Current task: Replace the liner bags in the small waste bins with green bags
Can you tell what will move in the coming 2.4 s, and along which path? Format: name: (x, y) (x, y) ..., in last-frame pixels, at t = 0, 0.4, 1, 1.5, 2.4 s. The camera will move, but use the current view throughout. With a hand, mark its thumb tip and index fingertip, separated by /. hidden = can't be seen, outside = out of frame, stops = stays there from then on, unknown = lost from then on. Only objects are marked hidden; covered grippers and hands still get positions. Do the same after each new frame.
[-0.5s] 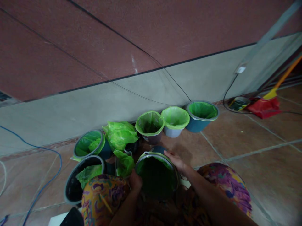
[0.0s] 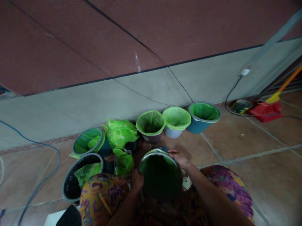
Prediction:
teal bin with grey rim and green liner: (160, 173) (164, 173) (166, 175) (160, 174) (167, 176)
right hand: (169, 155)/(168, 153) (166, 151)/(166, 144) (168, 156)/(166, 156) (163, 159)/(165, 157) (162, 165)/(159, 165)

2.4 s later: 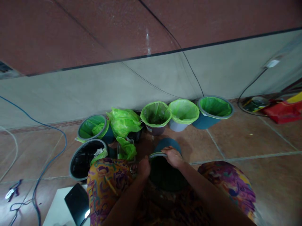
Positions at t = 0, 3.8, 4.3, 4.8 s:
teal bin with grey rim and green liner: (168, 167) (160, 151) stops
right hand: (164, 156)/(161, 156) (178, 154)/(178, 149) (177, 154)/(176, 155) (178, 153)/(176, 154)

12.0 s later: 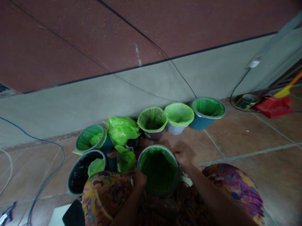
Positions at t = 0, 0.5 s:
right hand: (174, 153)/(172, 154) (172, 153)/(168, 149)

